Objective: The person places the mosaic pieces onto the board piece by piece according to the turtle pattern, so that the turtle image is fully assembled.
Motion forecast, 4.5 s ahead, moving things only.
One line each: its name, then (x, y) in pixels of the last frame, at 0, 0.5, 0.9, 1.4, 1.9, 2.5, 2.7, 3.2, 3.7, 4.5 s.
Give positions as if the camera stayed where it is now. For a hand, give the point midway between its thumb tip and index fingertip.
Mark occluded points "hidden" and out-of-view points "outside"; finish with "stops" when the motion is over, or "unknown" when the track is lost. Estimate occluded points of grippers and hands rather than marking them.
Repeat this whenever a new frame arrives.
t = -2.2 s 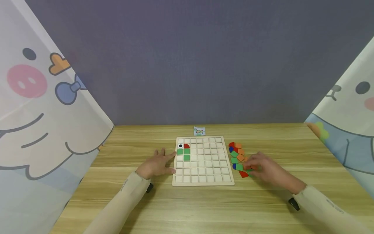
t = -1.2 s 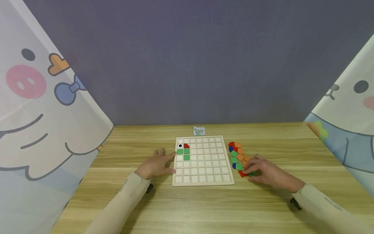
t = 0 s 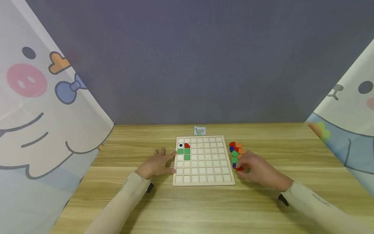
red quarter-circle mosaic piece: (240, 169) (216, 162) (196, 164) (188, 162) stops
right hand: (240, 176) (216, 169) (194, 171) (184, 169) stops

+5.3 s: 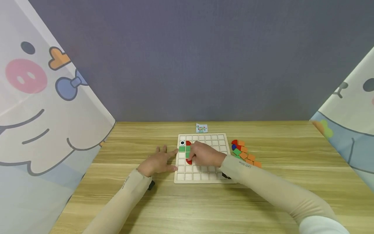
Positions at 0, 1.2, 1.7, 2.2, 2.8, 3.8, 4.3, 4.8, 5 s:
red quarter-circle mosaic piece: (234, 142) (234, 142) (234, 142) (235, 140) (235, 139) (233, 139) (232, 136) (208, 143) (201, 147)
right hand: (190, 161) (215, 142) (242, 143) (239, 145) (237, 144) (236, 143) (233, 140) (208, 147) (201, 152)

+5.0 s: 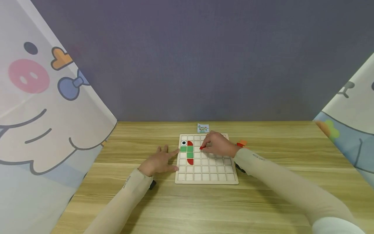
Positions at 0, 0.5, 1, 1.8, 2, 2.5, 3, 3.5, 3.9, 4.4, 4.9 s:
orange square mosaic piece: (243, 143) (243, 143) (243, 143) (243, 143) (243, 143) (244, 143) (243, 143) (238, 139) (216, 149) (200, 156) (197, 155)
right hand: (202, 152) (197, 154) (198, 153) (239, 143) (246, 145) (249, 147) (249, 146) (241, 143) (218, 155) (200, 160) (197, 160)

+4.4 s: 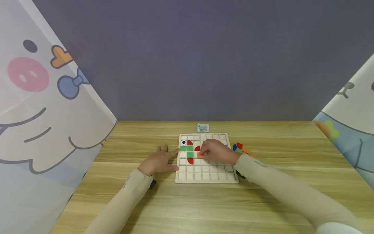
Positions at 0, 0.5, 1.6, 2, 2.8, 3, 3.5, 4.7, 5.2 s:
orange square mosaic piece: (245, 150) (245, 150) (245, 150) (245, 150) (245, 150) (246, 149) (245, 149) (237, 146) (212, 155)
right hand: (200, 160) (197, 159) (197, 154) (218, 149) (250, 152) (251, 153) (250, 153) (238, 151) (213, 160)

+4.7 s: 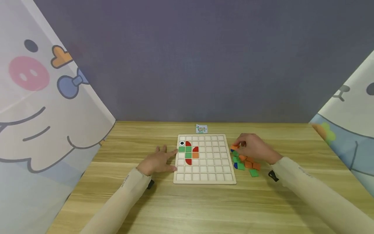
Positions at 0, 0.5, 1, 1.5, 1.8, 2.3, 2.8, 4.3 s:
orange square mosaic piece: (235, 147) (210, 156) (198, 161) stops
right hand: (236, 152) (210, 161) (198, 167) (195, 168) (196, 168) (216, 153) (239, 148) (237, 152)

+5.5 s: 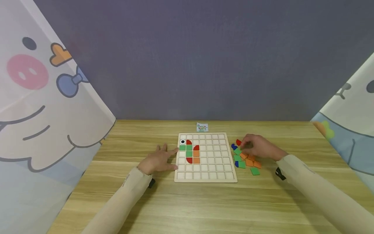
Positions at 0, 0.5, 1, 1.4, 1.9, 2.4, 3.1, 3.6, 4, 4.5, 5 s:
orange square mosaic piece: (244, 155) (246, 152) (246, 150) (245, 149) (220, 147) (203, 147) stops
right hand: (244, 152) (250, 157) (250, 154) (247, 154) (221, 150) (203, 152) (215, 147) (242, 143) (246, 147) (236, 144) (207, 152)

